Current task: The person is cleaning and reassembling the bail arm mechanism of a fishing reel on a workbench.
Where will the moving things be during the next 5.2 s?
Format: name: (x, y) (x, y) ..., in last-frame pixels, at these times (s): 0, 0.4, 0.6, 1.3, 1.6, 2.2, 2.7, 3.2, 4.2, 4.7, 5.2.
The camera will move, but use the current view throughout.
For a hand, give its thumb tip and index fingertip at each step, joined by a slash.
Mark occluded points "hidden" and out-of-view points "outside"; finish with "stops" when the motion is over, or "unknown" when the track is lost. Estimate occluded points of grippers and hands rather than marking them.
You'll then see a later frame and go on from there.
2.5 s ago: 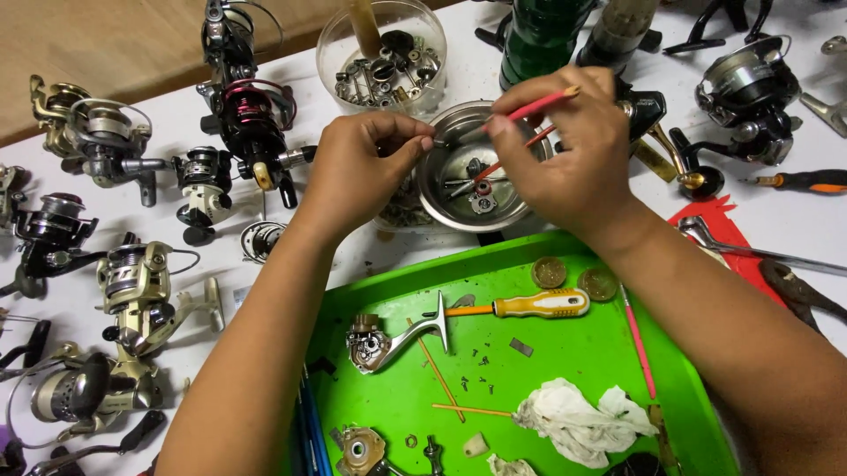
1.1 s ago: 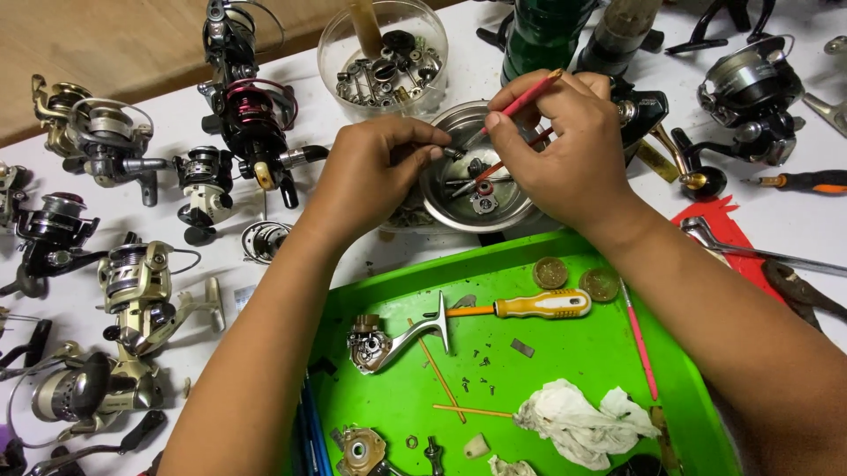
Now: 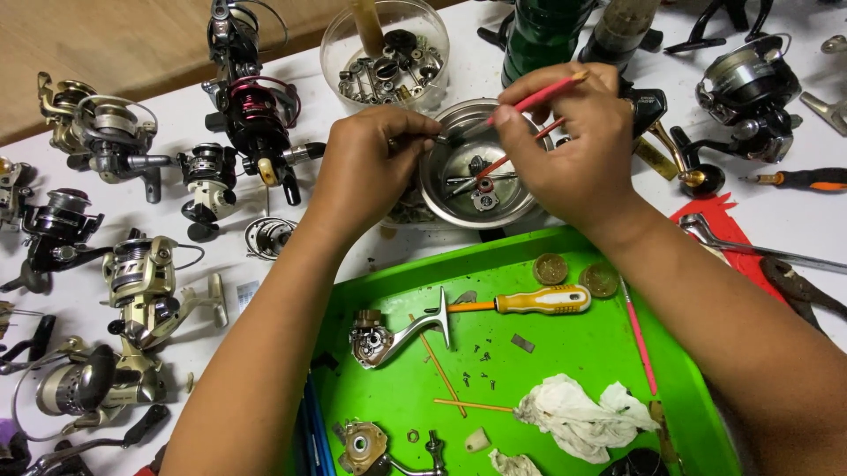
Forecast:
pink-handled paintbrush: (519, 107) (511, 107) (514, 108) (518, 102) (529, 92) (526, 95) (516, 100) (518, 101) (511, 116) (524, 115) (517, 119)
right hand: (502, 108)/(505, 110) (495, 113)/(498, 114) (499, 111)/(501, 111) (506, 104)/(512, 108) (519, 93)/(518, 97) (517, 93)/(514, 101) (501, 103)/(503, 100) (504, 101)/(506, 100) (493, 115)/(498, 113) (509, 112)/(511, 113) (502, 115)/(502, 119)

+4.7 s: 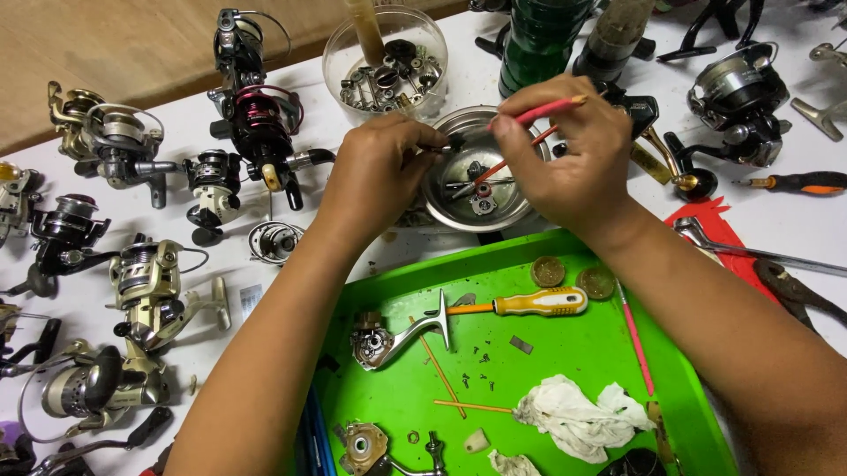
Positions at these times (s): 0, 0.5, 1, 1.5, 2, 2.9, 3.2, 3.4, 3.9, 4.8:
pink-handled paintbrush: (520, 120) (513, 125) (506, 134) (512, 131) (512, 120) (493, 133) (492, 134) (493, 134) (521, 127) (508, 121)
small metal pinion shaft: (441, 149) (444, 151) (440, 155) (440, 156) (444, 154) (453, 139) (456, 141) (456, 142) (443, 145) (443, 152)
left hand: (437, 158)/(444, 142) (435, 160)/(443, 144) (433, 163)/(441, 151) (428, 164)/(438, 152) (430, 162)/(436, 150) (439, 140)/(449, 130) (450, 154)/(452, 130) (447, 153)/(454, 137) (436, 154)/(439, 141) (436, 157)/(441, 143)
right hand: (505, 118)/(507, 119) (498, 121)/(498, 125) (490, 135)/(490, 130) (497, 132)/(492, 131) (497, 121)/(500, 119) (473, 139)/(473, 135) (475, 135)/(475, 132) (476, 137)/(474, 135) (505, 124)/(498, 112) (492, 120)/(491, 112)

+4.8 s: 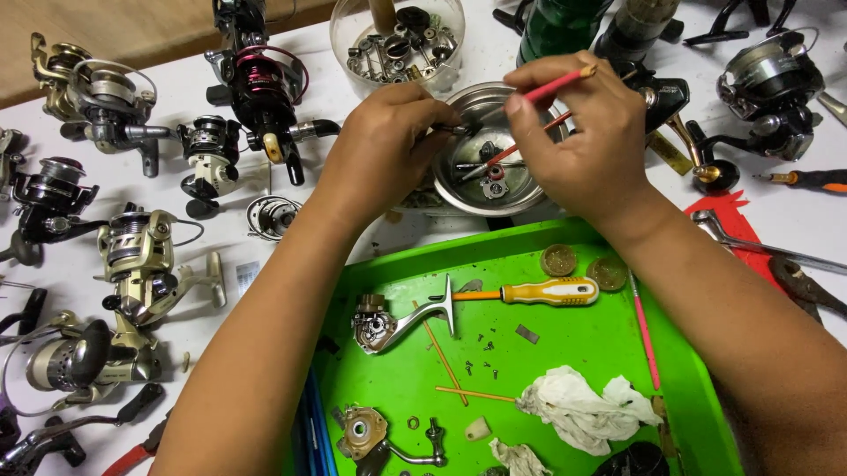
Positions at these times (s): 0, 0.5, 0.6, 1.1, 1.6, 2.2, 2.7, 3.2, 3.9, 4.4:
pink-handled paintbrush: (532, 98) (510, 111) (510, 110) (511, 113) (546, 86) (537, 97) (551, 78) (546, 91) (535, 91) (514, 111)
small metal pinion shaft: (457, 130) (463, 119) (464, 119) (466, 121) (458, 116) (457, 124) (459, 127) (456, 126) (462, 130) (471, 119)
right hand: (515, 95)/(514, 87) (487, 127)/(485, 117) (490, 124)/(487, 117) (487, 125)/(490, 125) (533, 79)/(527, 87) (518, 95)/(519, 95) (534, 74)/(529, 80) (527, 90)/(521, 88) (521, 91)/(517, 92) (488, 127)/(490, 125)

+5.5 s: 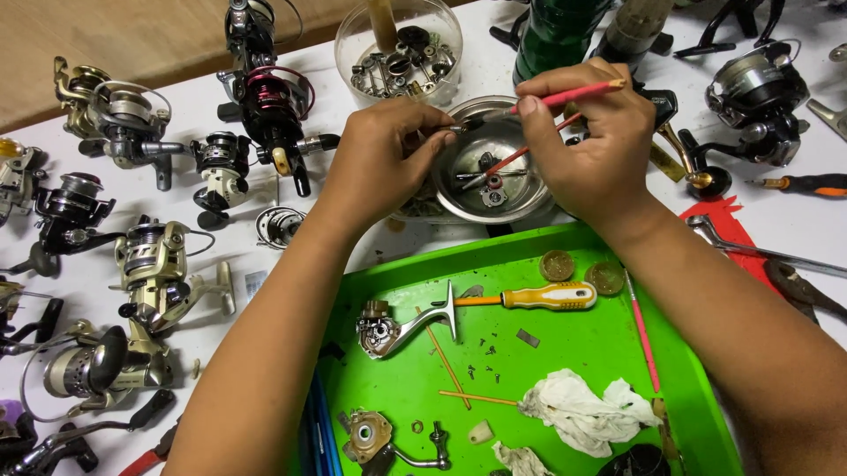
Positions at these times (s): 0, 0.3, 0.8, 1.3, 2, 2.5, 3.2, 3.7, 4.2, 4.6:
pink-handled paintbrush: (544, 102) (536, 102) (539, 104) (544, 91) (540, 108) (524, 138) stops
small metal pinion shaft: (458, 127) (458, 132) (455, 136) (459, 139) (459, 130) (470, 129) (480, 126) (480, 130) stops
left hand: (450, 136)/(452, 129) (453, 141)/(454, 130) (452, 144)/(455, 131) (453, 148)/(452, 133) (451, 138)/(453, 128) (465, 138)/(462, 127) (468, 126)/(465, 136) (471, 130)/(466, 143) (470, 134)/(458, 145) (465, 133)/(456, 143)
right hand: (530, 98)/(525, 99) (519, 100)/(516, 102) (520, 105)/(518, 103) (528, 92)/(523, 98) (518, 97)/(549, 44) (472, 137)/(481, 120) (488, 126)/(495, 122) (479, 128)/(488, 124) (483, 126)/(492, 129) (480, 140)/(484, 137)

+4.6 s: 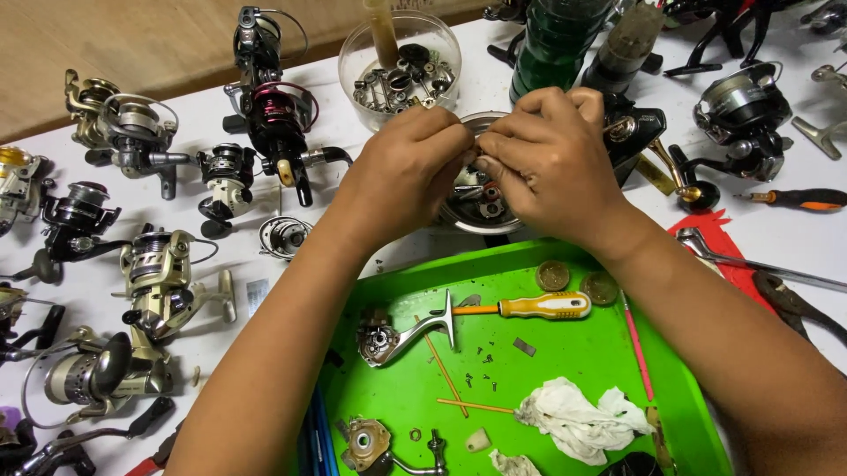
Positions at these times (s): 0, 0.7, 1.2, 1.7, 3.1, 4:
small metal pinion shaft: (474, 148) (472, 146) (475, 151) (476, 140) (474, 137) (357, 136)
left hand: (463, 148)/(454, 157) (469, 151)/(450, 157) (468, 152)/(454, 161) (463, 144)/(461, 148) (466, 144)/(461, 150) (338, 138)/(326, 165)
right hand: (478, 154)/(482, 151) (483, 144)/(490, 146) (484, 149)/(486, 148) (474, 148)/(481, 133) (479, 141)/(479, 132) (422, 146)/(422, 123)

